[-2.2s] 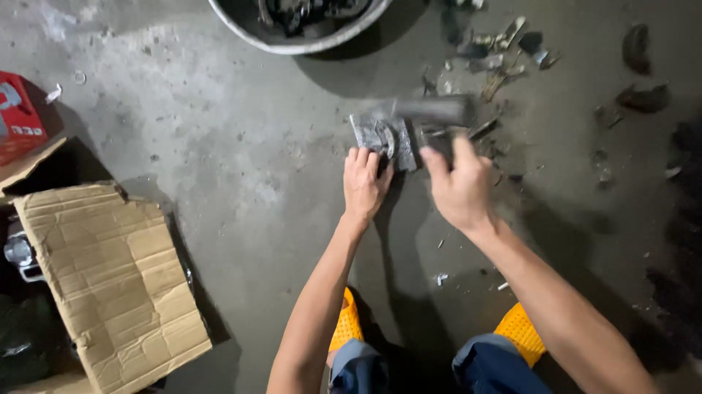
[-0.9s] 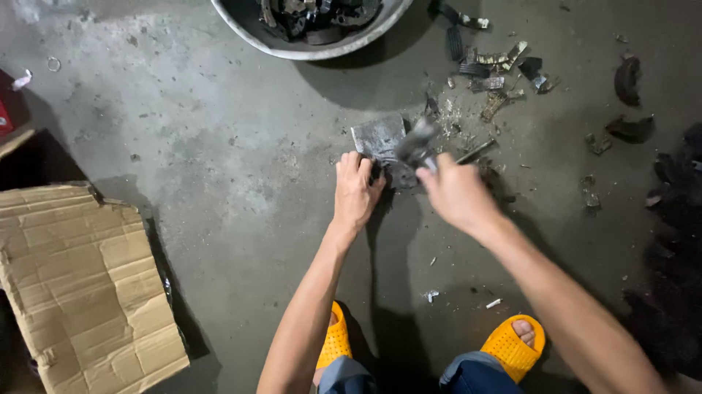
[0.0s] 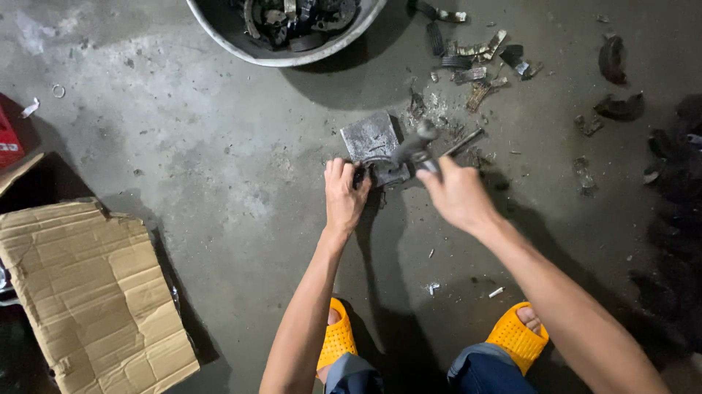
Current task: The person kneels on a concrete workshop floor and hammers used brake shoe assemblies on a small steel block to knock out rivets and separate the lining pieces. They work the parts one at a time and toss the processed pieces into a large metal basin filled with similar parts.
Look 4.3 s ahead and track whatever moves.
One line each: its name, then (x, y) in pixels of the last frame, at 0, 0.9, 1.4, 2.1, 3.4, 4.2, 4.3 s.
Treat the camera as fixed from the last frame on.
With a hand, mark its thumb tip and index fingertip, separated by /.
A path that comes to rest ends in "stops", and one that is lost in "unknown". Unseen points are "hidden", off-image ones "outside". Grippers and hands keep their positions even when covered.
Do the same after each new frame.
steel hammer: (422, 159) (544, 105) (536, 88) (532, 102) (516, 101) (527, 95) (522, 101)
curved gray brake shoe: (376, 169) (341, 130) hidden hidden hidden hidden hidden
left hand: (369, 176)/(360, 170) (348, 136)/(334, 132) outside outside outside outside outside
right hand: (425, 173)/(430, 180) (537, 116)/(554, 118) (527, 100)/(548, 85) (524, 111)/(544, 93) (508, 112)/(529, 95) (518, 102)/(540, 89) (513, 111)/(538, 91)

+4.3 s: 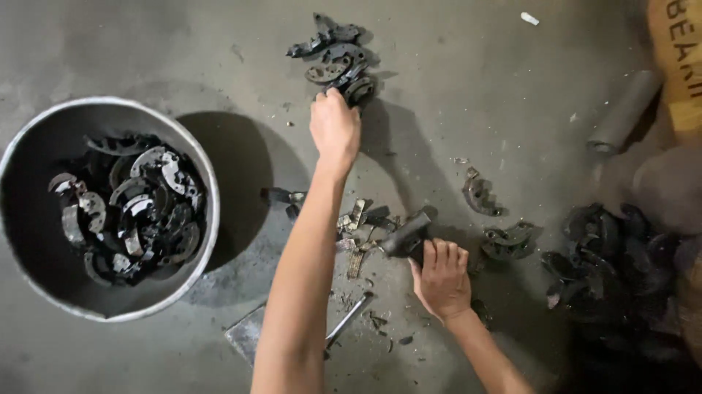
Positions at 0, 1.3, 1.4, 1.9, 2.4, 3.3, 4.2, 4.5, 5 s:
curved black brake shoe: (349, 76) (349, 76) (349, 76) (369, 111) (339, 230) hidden hidden hidden hidden
curved brownish-gray brake shoe: (329, 71) (329, 71) (329, 71) (329, 71) (329, 71) (329, 71) (55, 318) hidden hidden
curved dark gray brake shoe: (308, 47) (308, 47) (308, 47) (308, 47) (308, 47) (308, 47) (308, 47) (308, 47) (336, 60)
left hand: (356, 113)/(336, 101) (274, 187)/(274, 165) (333, 125)/(330, 99) (347, 112)/(350, 103) (326, 217)/(323, 210) (320, 113)/(323, 69) (97, 291)/(45, 290) (280, 144)/(265, 120) (322, 78)/(330, 88)

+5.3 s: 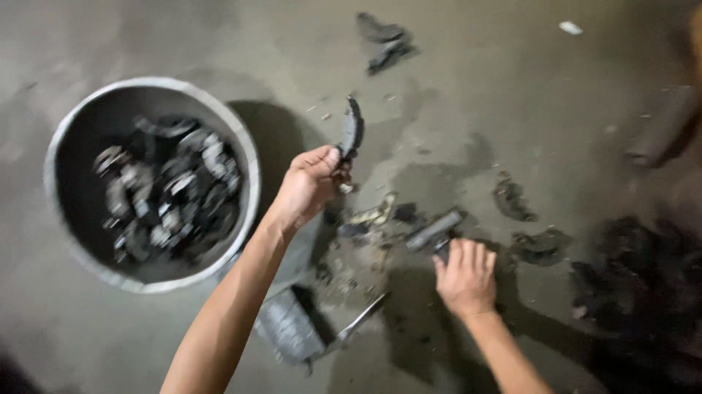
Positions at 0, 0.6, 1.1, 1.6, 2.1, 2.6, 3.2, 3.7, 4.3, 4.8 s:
steel hammer: (442, 244) (465, 254) (347, 385) outside outside (469, 296) (461, 245) (454, 245) (453, 239) (457, 240)
curved dark gray brake shoe: (351, 131) (268, 354) (242, 363) (275, 369) (271, 373) outside hidden hidden hidden hidden
curved dark gray brake shoe: (388, 57) hidden hidden hidden hidden hidden hidden (419, 39) (431, 136) (127, 184)
left hand: (335, 153)/(346, 158) (269, 384)/(267, 393) (258, 381)/(237, 376) (290, 387)/(271, 382) (287, 391)/(271, 385) outside (277, 294)/(265, 254) (413, 57)/(393, 38) (428, 158)/(415, 130) (128, 194)/(96, 183)
right hand: (436, 258)/(454, 241) (457, 270)/(474, 263) outside/(351, 389) outside outside (465, 317)/(481, 302) (454, 258)/(474, 243) (456, 258)/(470, 238) stops

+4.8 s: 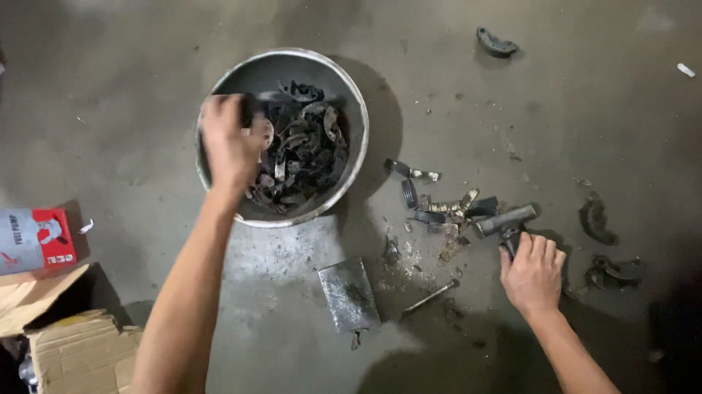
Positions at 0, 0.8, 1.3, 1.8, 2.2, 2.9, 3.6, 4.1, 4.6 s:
steel hammer: (511, 238) (513, 232) (516, 227) (506, 221) (517, 228) (415, 306) (358, 339) (376, 317) (396, 373)
curved dark brake shoe with lining: (496, 45) (496, 45) (492, 88) (385, 164) (291, 268) (371, 256) (380, 254) (381, 261) (374, 258)
left hand: (260, 117)/(246, 99) (511, 34)/outside (526, 88)/(517, 76) (388, 194)/(398, 187) (269, 351)/(268, 347) (343, 294)/(341, 284) (340, 294)/(332, 288) (343, 297)/(330, 297) (340, 300)/(326, 295)
right hand: (503, 251)/(524, 235) (506, 242)/(530, 227) (505, 235)/(531, 221) (496, 238)/(523, 222) (511, 252)/(531, 250) (398, 343)/(414, 289) (345, 349)/(356, 349) (366, 345)/(389, 335) (373, 391)/(376, 389)

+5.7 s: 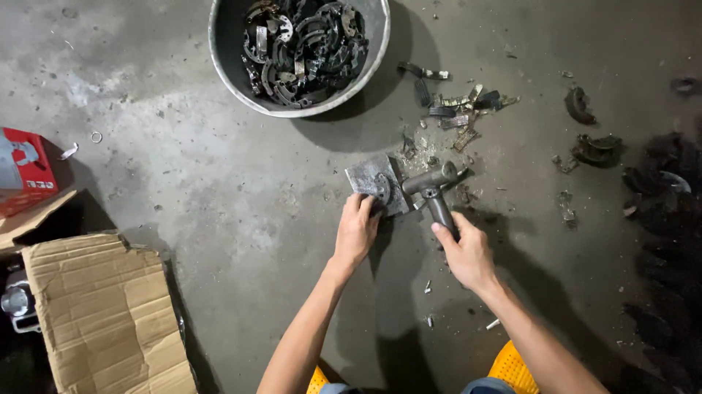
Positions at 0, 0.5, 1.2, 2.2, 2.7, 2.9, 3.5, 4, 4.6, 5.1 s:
steel hammer: (437, 202) (438, 188) (409, 203) (515, 180) (515, 180) (515, 180) (515, 180) (515, 180) (495, 188) (493, 188)
thin steel chisel: (450, 183) (450, 183) (450, 183) (450, 183) (450, 183) (450, 183) (450, 183) (456, 193) (424, 167) (425, 173)
small steel block: (377, 187) (377, 187) (377, 187) (377, 187) (382, 188) (380, 190) (399, 195) stops
curved dark brake shoe with lining: (380, 190) (370, 184) (373, 196) (412, 210) (442, 190) (413, 178) (429, 192) stops
left hand: (379, 217)/(375, 198) (381, 208)/(372, 206) (380, 212)/(371, 211) (403, 225)/(393, 222) (400, 228)/(381, 181) (377, 232)/(357, 174) (355, 224)/(348, 180) (450, 210)/(461, 192) (425, 178)/(425, 177) (421, 181)/(425, 178)
right hand: (440, 226)/(442, 222) (423, 203)/(429, 202) (402, 224)/(414, 227) (459, 201)/(458, 196) (431, 193)/(435, 187) (409, 185)/(412, 180) (477, 198)/(476, 188) (453, 207)/(467, 201) (496, 211)/(509, 202) (498, 211)/(507, 200)

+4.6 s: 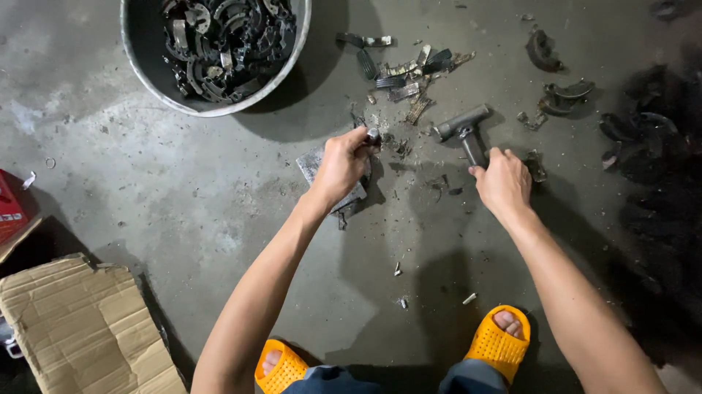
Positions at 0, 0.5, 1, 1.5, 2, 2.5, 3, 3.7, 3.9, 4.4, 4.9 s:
steel hammer: (472, 146) (467, 147) (461, 146) (440, 141) (442, 147) (424, 171) (406, 189) (406, 189) (406, 189) (406, 188) (420, 169)
thin steel chisel: (370, 139) (374, 140) (379, 143) (379, 142) (378, 143) (336, 136) (352, 137) (357, 139) stops
left hand: (373, 151)/(371, 151) (371, 155)/(373, 152) (371, 162)/(380, 150) (365, 164)/(376, 153) (363, 165)/(377, 150) (346, 144)/(346, 140) (356, 149)/(360, 145) (358, 153)/(360, 149) (359, 153)/(361, 146) (362, 151)/(362, 146) (357, 157)/(366, 145)
right hand: (474, 171)/(489, 159) (474, 172)/(484, 157) (451, 157)/(449, 138) (436, 158)/(432, 127) (437, 162)/(439, 132) (419, 187)/(422, 169) (401, 201)/(408, 179) (401, 201)/(406, 179) (403, 204)/(407, 181) (403, 202)/(410, 182) (412, 178)/(415, 156)

